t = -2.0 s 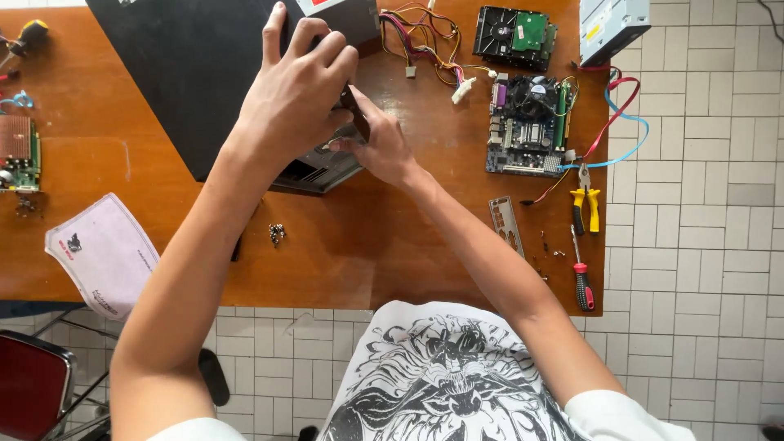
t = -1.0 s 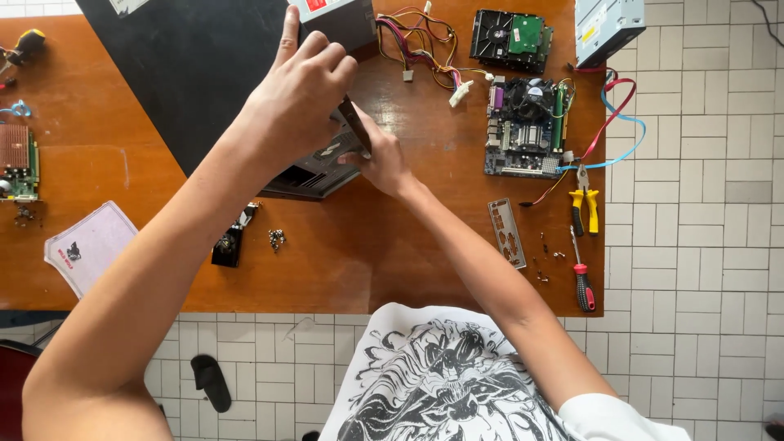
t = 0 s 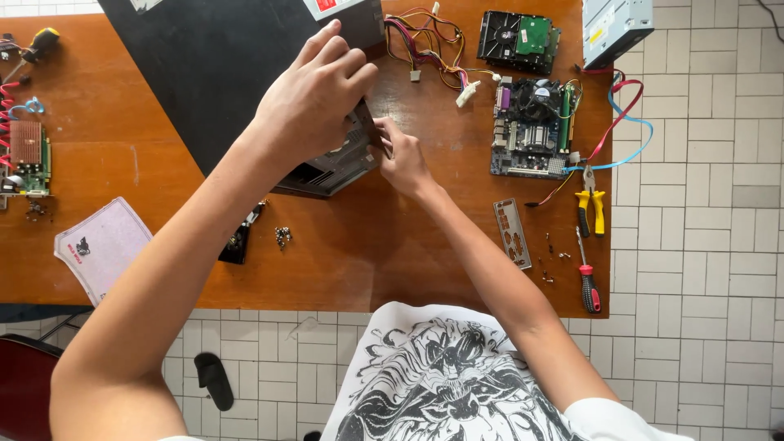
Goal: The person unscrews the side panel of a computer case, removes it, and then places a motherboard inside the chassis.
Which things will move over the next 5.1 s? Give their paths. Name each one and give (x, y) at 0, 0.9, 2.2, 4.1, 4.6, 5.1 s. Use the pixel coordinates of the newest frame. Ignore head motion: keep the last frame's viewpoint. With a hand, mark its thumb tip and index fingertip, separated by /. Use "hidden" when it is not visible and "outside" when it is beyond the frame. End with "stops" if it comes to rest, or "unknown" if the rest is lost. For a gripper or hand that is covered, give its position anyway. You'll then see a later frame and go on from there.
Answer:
black vented side panel: (364, 113) (369, 93) (457, 186) hidden hidden (28, 138)
left hand: (338, 105)/(358, 89) (338, 111)/(382, 66) (457, 129)/(457, 129) unknown
right hand: (371, 148)/(368, 128) (400, 140)/(394, 116) (501, 261)/(498, 285) (520, 229)/(538, 202) (504, 228)/(514, 203) (508, 225)/(510, 211)

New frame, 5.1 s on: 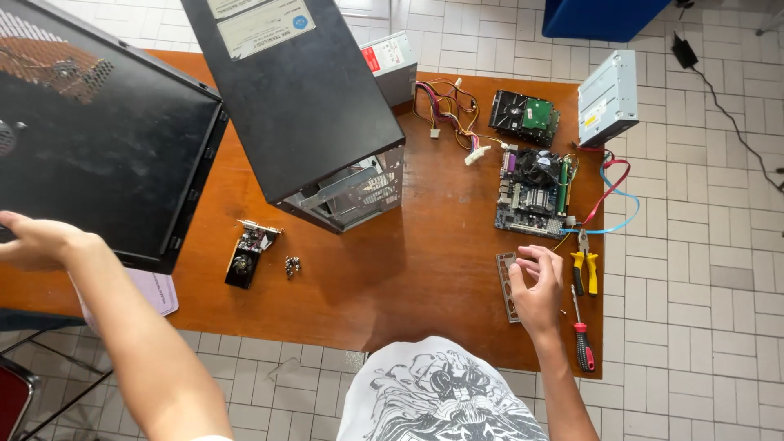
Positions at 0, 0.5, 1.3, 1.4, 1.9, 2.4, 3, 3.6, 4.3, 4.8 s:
black vented side panel: (92, 141) (140, 159) (207, 202) (211, 205) (214, 208) (267, 217) stops
black computer case: (306, 108) (306, 108) (306, 108) (306, 108) (306, 108) (306, 108) (301, 111) (319, 146) (376, 228) (386, 239)
left hand: outside (124, 222)/(127, 235) (225, 252)/(222, 269) (238, 254)/(226, 272) (246, 253)/(227, 269) (261, 177)/(233, 141) (329, 164)/(370, 94) (367, 229)/(408, 176) (462, 361)/(487, 338) (465, 398)/(487, 374)
right hand: (516, 265)/(518, 253) (519, 267)/(520, 256) (511, 275)/(514, 263) (507, 277)/(510, 266) (508, 287)/(512, 276) (489, 276)/(491, 265) (493, 286)/(491, 277) (481, 277)/(478, 269) (409, 166)/(423, 115) (431, 128)/(422, 94)

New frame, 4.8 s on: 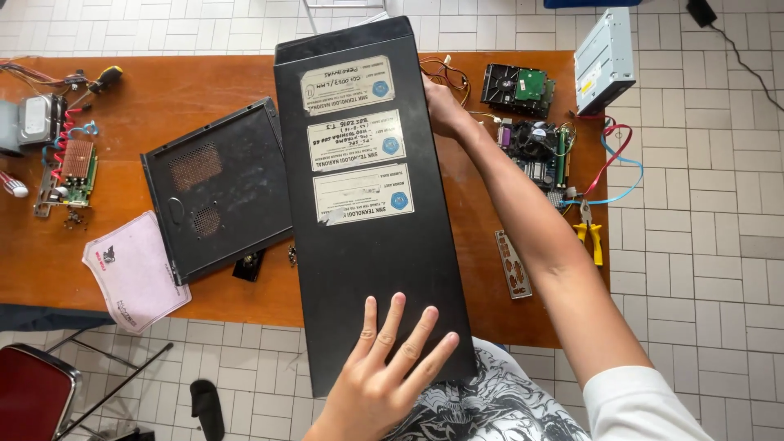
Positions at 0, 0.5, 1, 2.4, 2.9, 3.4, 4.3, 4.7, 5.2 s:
black computer case: (370, 214) (355, 218) (364, 264) (389, 255) (395, 219) (391, 253) (414, 245) (423, 239) (417, 233)
left hand: (440, 359)/(458, 334) (264, 356)/(319, 317) (195, 299)/(203, 270) (235, 290)/(238, 279) (244, 211)/(254, 215) (273, 208)/(285, 220) (307, 193)/(311, 203) (312, 185)/(320, 197) (420, 261)/(416, 255)
right hand: (414, 103)/(402, 68) (448, 151)/(462, 126) (494, 238)/(497, 212) (499, 316)/(519, 305) (508, 248)/(521, 237) (488, 247)/(504, 235) (498, 232)/(519, 228) (507, 223)/(529, 218) (506, 237)/(534, 223)

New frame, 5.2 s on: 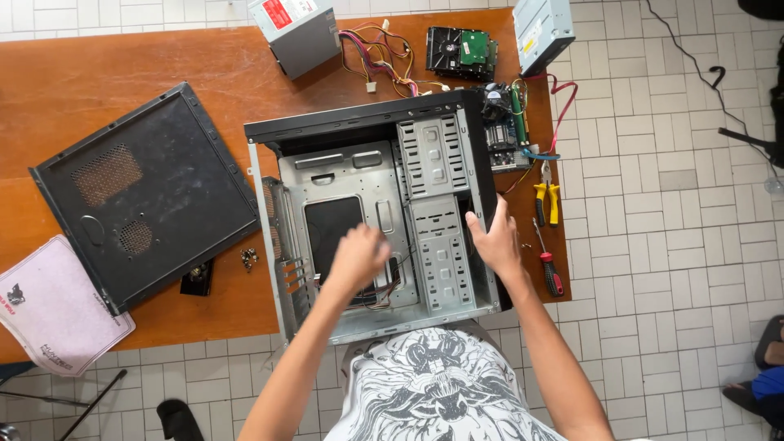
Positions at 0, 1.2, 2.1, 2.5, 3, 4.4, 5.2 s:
bundle of thin front-panel wires: (377, 292) (388, 293) (388, 290) (384, 292) (380, 292) (396, 273) (396, 279)
left hand: (386, 250)/(381, 244) (368, 309)/(361, 306) (371, 299)/(369, 302) (378, 310)/(367, 308) (363, 306)/(357, 302) (394, 285)/(397, 281) (396, 271)/(401, 271)

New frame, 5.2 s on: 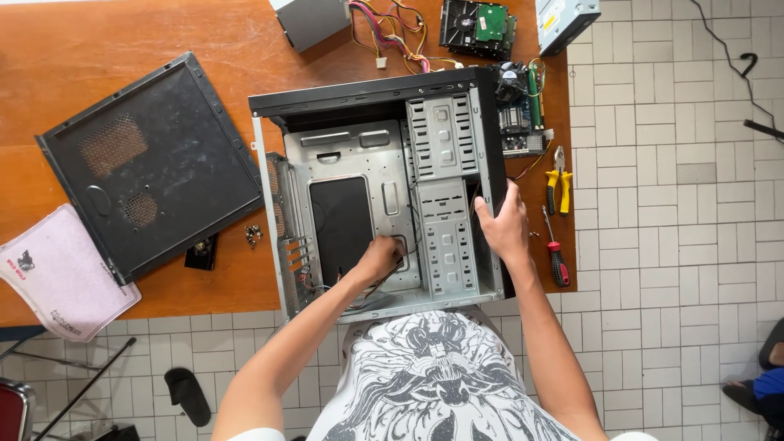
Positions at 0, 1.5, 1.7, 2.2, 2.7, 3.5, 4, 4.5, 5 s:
left hand: (399, 252)/(403, 253) (398, 273)/(399, 266) (396, 273)/(398, 265) (401, 261)/(401, 256) (421, 257)/(420, 236) (401, 246)/(403, 242) (415, 244)/(415, 212) (413, 230)/(411, 212) (385, 244)/(390, 240)

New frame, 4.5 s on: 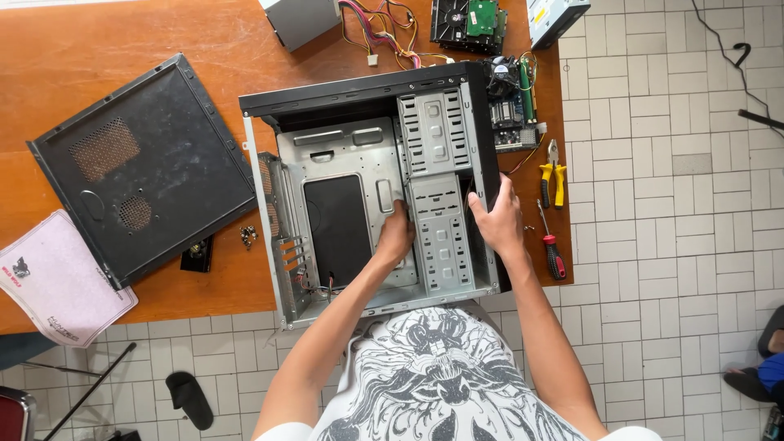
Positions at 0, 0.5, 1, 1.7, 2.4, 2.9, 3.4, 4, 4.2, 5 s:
silver metal I/O shield plate: hidden hidden hidden hidden hidden hidden hidden (491, 207) (490, 203) (481, 183)
bundle of thin front-panel wires: (386, 263) (385, 264) (370, 283) stops
left hand: (408, 226)/(405, 209) (380, 241)/(385, 237) (405, 273)/(408, 241) (274, 216)/(258, 199) (214, 246)/(209, 239) (253, 262)/(229, 255) (281, 248)/(279, 260) (266, 238)/(276, 238) (261, 224)/(273, 220) (284, 231)/(257, 214)
right hand: (473, 197)/(497, 177) (473, 197)/(496, 177) (473, 199)/(496, 178) (472, 199)/(496, 177) (474, 203)/(499, 181) (493, 191)/(500, 183) (500, 240)/(509, 224) (493, 223)/(497, 215) (493, 223)/(495, 216) (500, 184)/(493, 179)

